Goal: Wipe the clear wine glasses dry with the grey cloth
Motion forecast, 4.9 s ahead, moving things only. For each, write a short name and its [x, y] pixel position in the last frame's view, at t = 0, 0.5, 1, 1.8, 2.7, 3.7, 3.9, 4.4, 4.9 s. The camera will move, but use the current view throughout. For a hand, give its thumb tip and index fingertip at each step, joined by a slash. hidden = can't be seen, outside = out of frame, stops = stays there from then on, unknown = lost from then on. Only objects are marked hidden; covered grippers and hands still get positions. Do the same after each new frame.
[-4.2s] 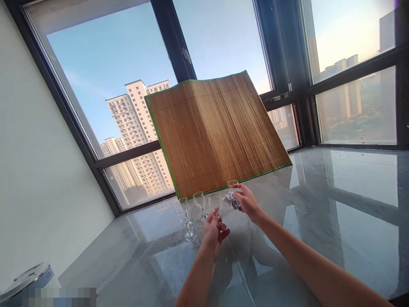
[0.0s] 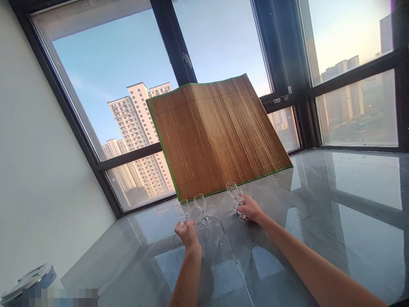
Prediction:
grey cloth: [242, 211] [262, 183] [218, 216] [223, 219] [221, 225] [226, 232] [226, 231] [224, 224] [222, 217]
clear wine glass: [183, 219] [188, 215] [212, 213] [214, 218] [208, 218] [218, 214] [218, 213] [220, 204] [219, 201]
left hand: [193, 221]/[181, 222] [198, 220]/[188, 219] [218, 224]/[215, 219] [212, 224]/[208, 213] [202, 222]/[203, 218] [190, 218]/[183, 216] [193, 218]/[186, 215] [194, 218]/[187, 216] [194, 215]/[187, 212]
right hand: [240, 210]/[237, 198] [259, 188]/[267, 174] [218, 221]/[209, 203] [221, 216]/[218, 200] [220, 227]/[217, 210] [231, 234]/[226, 234] [231, 233]/[228, 235] [230, 223]/[227, 224] [223, 219]/[218, 208]

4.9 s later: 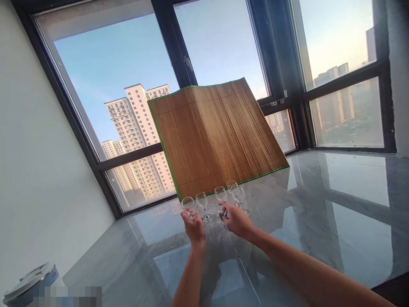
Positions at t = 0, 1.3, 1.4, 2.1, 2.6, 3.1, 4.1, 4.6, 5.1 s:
grey cloth: [224, 213] [223, 216] [223, 215] [224, 220] [228, 228] [227, 233] [228, 215] hidden hidden
clear wine glass: [189, 209] [212, 213] [212, 214] [197, 209] [216, 211] [216, 213] [223, 209] [224, 208] [225, 205]
left hand: [196, 212]/[190, 209] [208, 223]/[211, 207] [208, 223]/[211, 208] [205, 214]/[204, 207] [213, 218]/[214, 203] [212, 214]/[213, 207] [215, 225]/[214, 221] stops
right hand: [224, 215]/[219, 205] [220, 211]/[219, 203] [219, 212]/[217, 205] [217, 213]/[218, 203] [218, 226]/[212, 213] [220, 228]/[215, 216] [231, 217]/[230, 196] [234, 218]/[231, 195] [228, 225]/[222, 225]

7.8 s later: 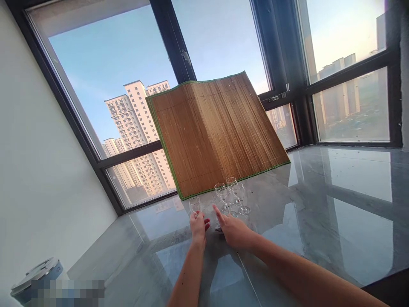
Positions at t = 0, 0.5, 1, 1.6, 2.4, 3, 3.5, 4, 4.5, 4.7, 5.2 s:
grey cloth: [219, 229] [220, 207] [224, 202] [222, 211] [223, 216] [250, 180] [259, 186] [258, 189] stops
clear wine glass: [196, 210] [209, 205] [214, 210] [212, 210] [193, 206] [230, 215] [237, 219] stops
left hand: [203, 214]/[200, 212] [204, 215]/[204, 202] [206, 220]/[212, 207] [207, 217]/[210, 206] [201, 213]/[199, 206] [240, 235]/[238, 219] [238, 232]/[239, 213] [227, 225]/[229, 221] [239, 233]/[236, 221] [244, 234]/[237, 217] [245, 231]/[237, 214]
right hand: [228, 233]/[213, 207] [223, 210]/[218, 189] [226, 203]/[223, 186] [220, 210]/[217, 193] [220, 216]/[214, 200] [250, 179]/[258, 169] [260, 187]/[265, 179] [257, 188]/[263, 181] stops

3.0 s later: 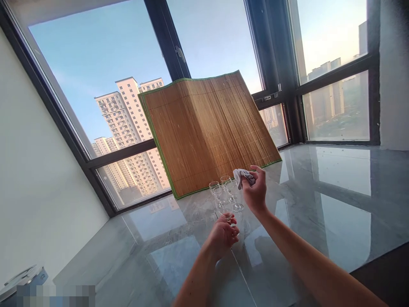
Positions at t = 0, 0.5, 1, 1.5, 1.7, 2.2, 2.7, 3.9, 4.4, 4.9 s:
grey cloth: [243, 177] [252, 183] [251, 186] [251, 186] [251, 186] stops
clear wine glass: [216, 194] [216, 194] [216, 194] [216, 194] [216, 194] [216, 194] [216, 194] [215, 191] [208, 193] [198, 197]
clear wine glass: [222, 200] [222, 200] [222, 200] [222, 200] [222, 200] [222, 200] [222, 200] [220, 197] [211, 199] [201, 202]
clear wine glass: [224, 213] [230, 216] [231, 215] [231, 215] [231, 215] [231, 215] [231, 214] [223, 209] [214, 209] [204, 212]
left hand: [234, 232]/[231, 216] [231, 229]/[232, 211] [221, 223]/[223, 219] [233, 230]/[230, 218] [237, 231]/[231, 215] [238, 228]/[231, 211] [240, 225]/[235, 209] [230, 217]/[229, 205] [223, 217]/[220, 206] [212, 219]/[212, 209]
right hand: [243, 176]/[251, 167] [253, 184]/[258, 176] [250, 186]/[256, 179] [250, 186]/[256, 180] [250, 187]/[256, 180] [250, 187]/[254, 180] stops

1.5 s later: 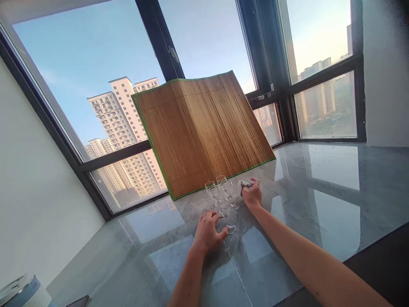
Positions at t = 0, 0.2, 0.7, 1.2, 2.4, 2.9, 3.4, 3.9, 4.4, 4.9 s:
clear wine glass: [212, 194] [212, 194] [212, 194] [212, 194] [211, 191] [204, 194] [194, 197] [177, 204] [176, 206] [175, 208]
clear wine glass: [219, 200] [219, 200] [219, 200] [219, 200] [216, 198] [207, 200] [197, 203] [179, 211] [178, 213] [178, 215]
clear wine glass: [227, 215] [227, 215] [227, 214] [226, 214] [219, 209] [210, 209] [200, 212] [182, 223] [180, 226] [178, 228]
left hand: [228, 229]/[226, 218] [233, 230]/[226, 214] [234, 227]/[227, 211] [235, 224]/[230, 209] [226, 217]/[225, 205] [219, 216]/[217, 206] [209, 219]/[208, 209] [189, 230]/[192, 219] [188, 233]/[191, 221] [187, 236]/[189, 223]

